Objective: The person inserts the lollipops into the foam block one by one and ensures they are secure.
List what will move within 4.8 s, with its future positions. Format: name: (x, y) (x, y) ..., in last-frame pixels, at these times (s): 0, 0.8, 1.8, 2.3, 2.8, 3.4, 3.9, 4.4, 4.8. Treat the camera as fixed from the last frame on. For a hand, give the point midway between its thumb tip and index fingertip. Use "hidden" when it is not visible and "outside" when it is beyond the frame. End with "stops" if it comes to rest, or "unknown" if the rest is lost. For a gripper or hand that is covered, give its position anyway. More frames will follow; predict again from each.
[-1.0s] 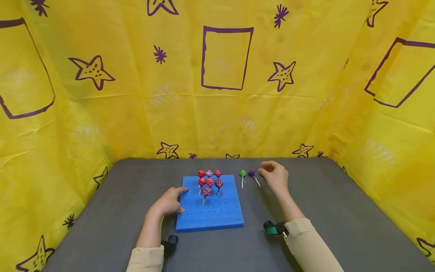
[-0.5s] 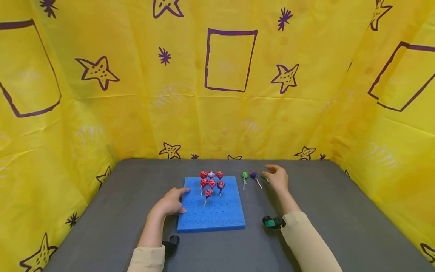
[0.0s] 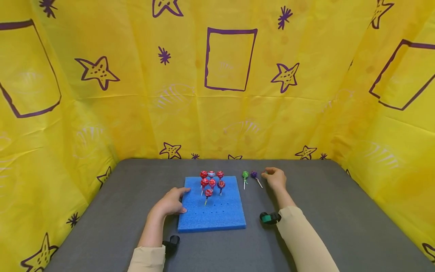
green lollipop: (264, 175) (265, 176) (267, 170) (261, 166) (253, 169) (242, 174) (230, 182) (223, 189) (221, 192)
right hand: (263, 172) (264, 176) (264, 170) (257, 167) (249, 169) (238, 175) (226, 184) (218, 191) (216, 194)

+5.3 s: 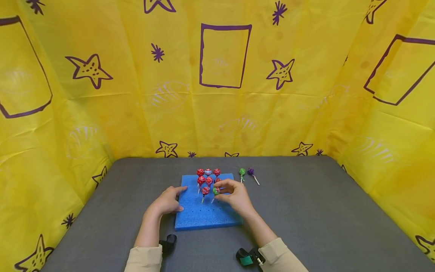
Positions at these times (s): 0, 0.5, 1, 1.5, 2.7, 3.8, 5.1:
right hand: (212, 193) (210, 193) (210, 193) (212, 192) (247, 169) (248, 169) (251, 172)

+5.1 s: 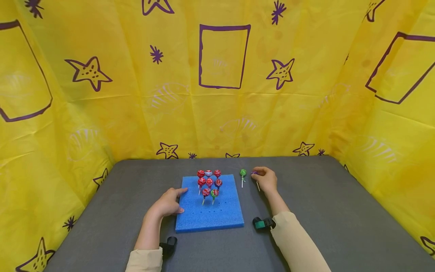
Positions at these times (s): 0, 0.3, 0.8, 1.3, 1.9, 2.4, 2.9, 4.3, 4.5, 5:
purple lollipop: (255, 173) (255, 172) (253, 169) (248, 168) (239, 173) (233, 179) (228, 183) (224, 188) stops
right hand: (251, 173) (252, 172) (251, 168) (245, 167) (236, 173) (229, 178) (224, 183) (218, 189) stops

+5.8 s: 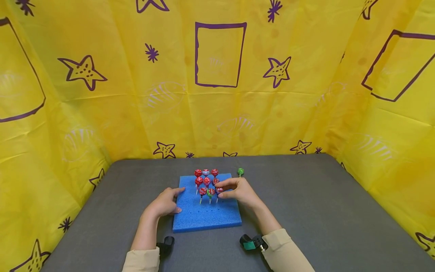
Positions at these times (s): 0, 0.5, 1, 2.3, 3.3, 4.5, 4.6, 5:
right hand: (214, 192) (214, 193) (217, 190) (239, 170) stops

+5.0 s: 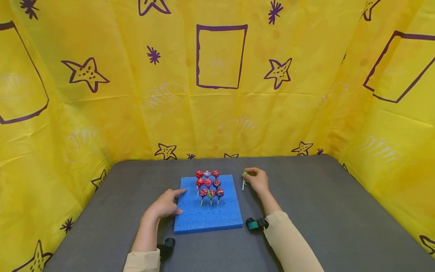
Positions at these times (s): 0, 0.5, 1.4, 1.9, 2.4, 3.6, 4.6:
green lollipop: (245, 175) (246, 174) (239, 175) (235, 179) (231, 184) (227, 189) (227, 191)
right hand: (242, 173) (244, 173) (236, 175) (230, 179) (226, 184) (223, 191) (222, 193)

